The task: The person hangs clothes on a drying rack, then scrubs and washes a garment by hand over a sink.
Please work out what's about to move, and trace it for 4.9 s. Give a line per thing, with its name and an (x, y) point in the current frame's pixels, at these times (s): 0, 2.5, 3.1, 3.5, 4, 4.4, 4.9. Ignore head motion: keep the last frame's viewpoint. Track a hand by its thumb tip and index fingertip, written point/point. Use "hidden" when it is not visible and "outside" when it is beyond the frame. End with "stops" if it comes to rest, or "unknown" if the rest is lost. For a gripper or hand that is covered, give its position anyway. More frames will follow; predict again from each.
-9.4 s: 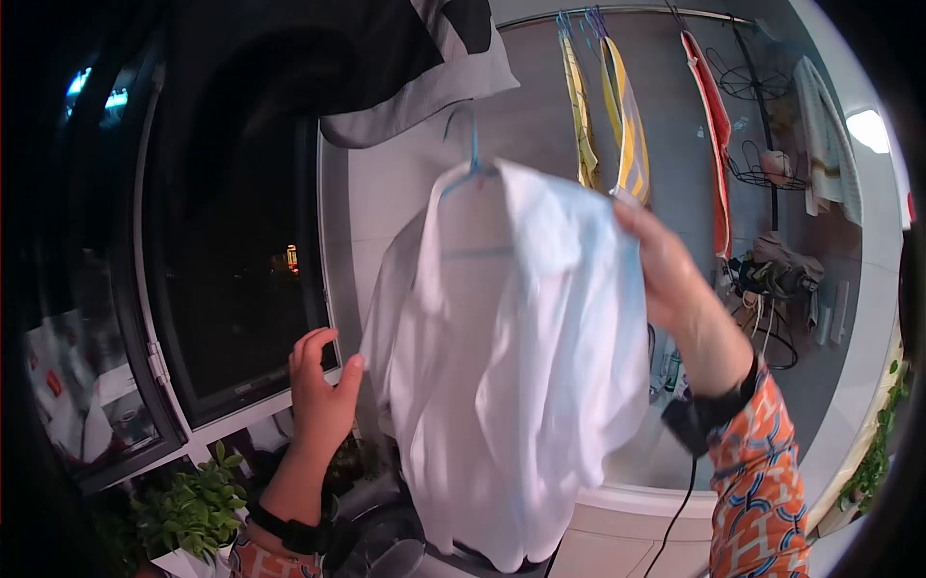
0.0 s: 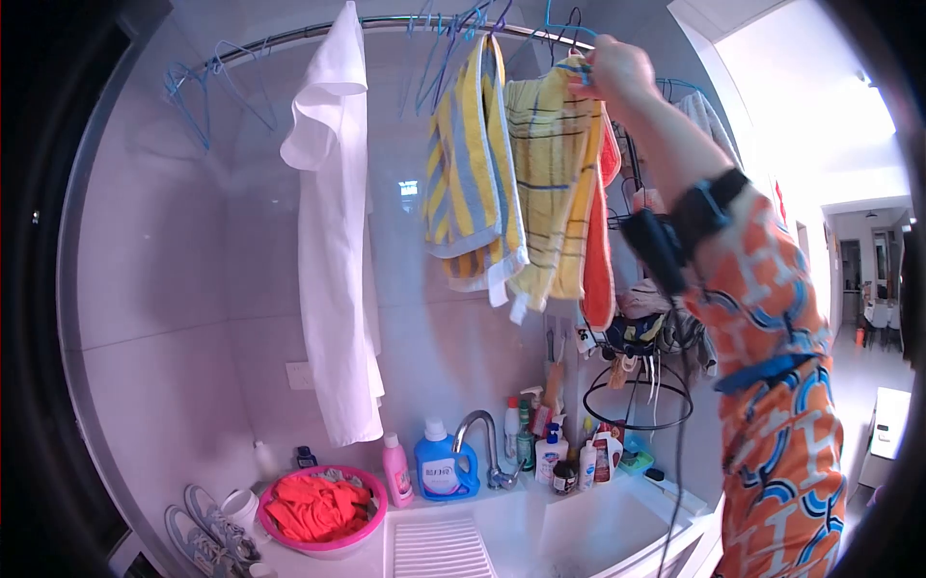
yellow and grey striped towel on a hanger: (472, 166) hidden hidden (566, 175) (580, 190) stops

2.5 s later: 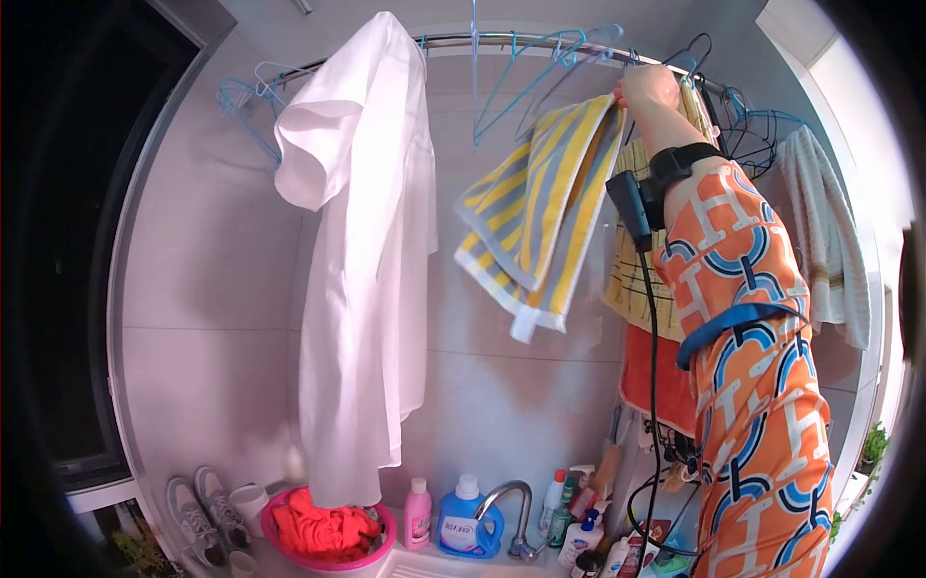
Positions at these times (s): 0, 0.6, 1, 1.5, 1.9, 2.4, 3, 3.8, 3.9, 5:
white shirt on a blue hanger: (365, 267) (365, 267) (365, 267) (365, 267) (365, 267) (365, 267) (365, 267) (476, 278) (483, 276) (434, 289)
yellow and grey striped towel on a hanger: hidden hidden (654, 227) (668, 246) stops

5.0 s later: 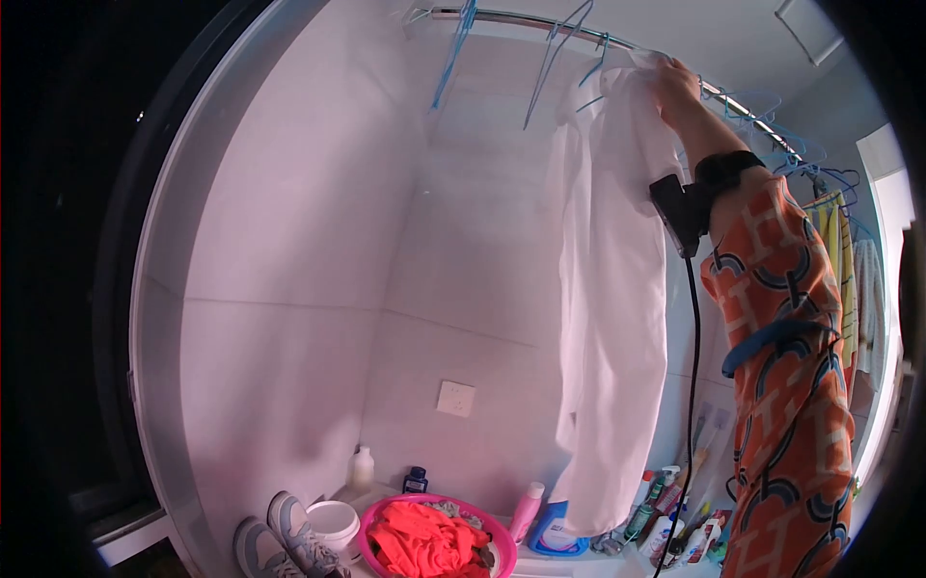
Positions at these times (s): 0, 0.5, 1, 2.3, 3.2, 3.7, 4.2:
white shirt on a blue hanger: (613, 296) (505, 259) (470, 302) (382, 336) stops
bright coral-red garment: (427, 542) (427, 542) (427, 542) (442, 549) (543, 530) (544, 567) outside
left hand: outside outside outside (454, 551)/(458, 545) (574, 490)/(574, 482) outside/(522, 557) outside
right hand: (652, 56)/(650, 56) (616, 28)/(606, 45) (596, 120)/(578, 132) outside (575, 556)/(575, 534) (601, 568)/(593, 561) outside

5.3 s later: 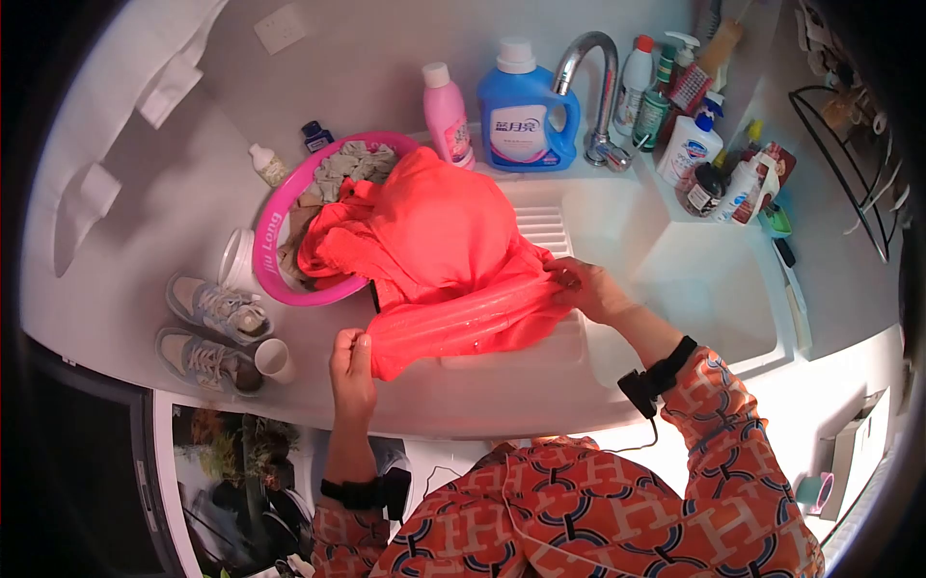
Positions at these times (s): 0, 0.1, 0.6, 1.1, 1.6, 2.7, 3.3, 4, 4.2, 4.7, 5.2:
bright coral-red garment: (441, 260) (448, 260) (465, 247) (471, 241) (484, 242) (458, 230) (450, 236) (457, 239) (471, 236) (460, 237) (454, 237)
left hand: (362, 336)/(370, 337) (370, 328)/(379, 331) (465, 302)/(453, 287) (499, 286)/(469, 272) (539, 255)/(537, 264) (510, 229)/(522, 255) (513, 248)/(528, 264) (518, 238)/(531, 262) (505, 231)/(516, 247) (523, 237)/(533, 268) (514, 241)/(530, 250)
right hand: (557, 297)/(549, 266) (569, 300)/(561, 272) (609, 279)/(607, 283) (601, 225)/(585, 236) (607, 230)/(591, 241) (523, 280)/(543, 281) (519, 252)/(531, 257) (530, 243)/(543, 252) (568, 228)/(556, 248) (521, 255)/(541, 265) (505, 250)/(520, 254)

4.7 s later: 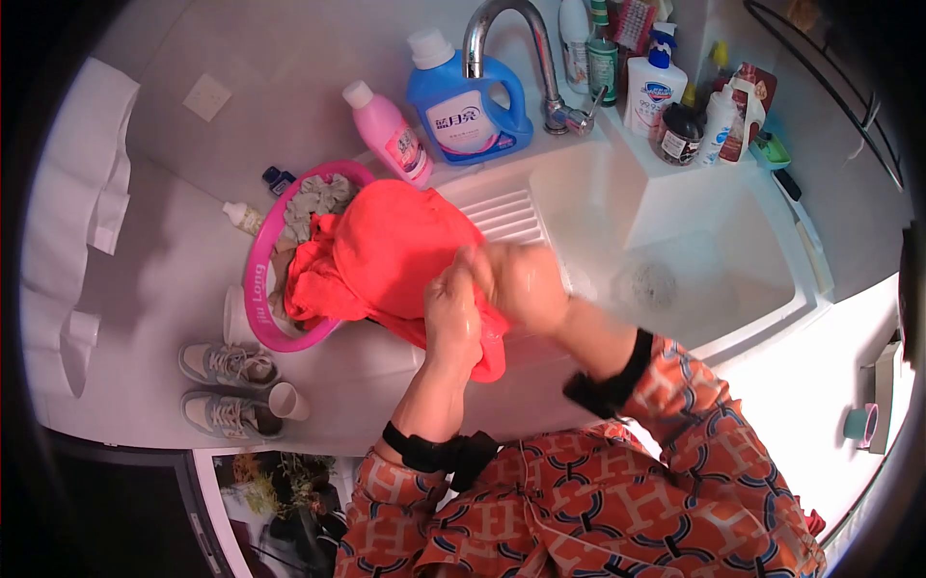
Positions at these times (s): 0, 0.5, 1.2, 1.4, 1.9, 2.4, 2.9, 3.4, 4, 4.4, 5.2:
bright coral-red garment: (396, 266) (396, 265) (401, 266) (400, 264) (398, 265) (407, 264) (417, 268) (398, 266) (384, 267) (385, 269) (404, 273)
left hand: (461, 249)/(479, 279) (457, 254)/(477, 257) (455, 254)/(475, 256) (416, 243)/(448, 250) (453, 253)/(476, 267) (406, 262)/(423, 266) (415, 270)/(428, 272) (444, 272)/(457, 269) (446, 274)/(464, 269) (444, 271)/(460, 265) (373, 272)/(391, 278)
right hand: (466, 267)/(491, 272) (452, 263)/(472, 262) (460, 243)/(485, 252) (491, 210)/(490, 246) (438, 271)/(468, 277) (501, 212)/(493, 241) (539, 238)/(527, 248) (446, 293)/(431, 260) (440, 300)/(418, 277) (444, 258)/(445, 228) (490, 244)/(486, 240)

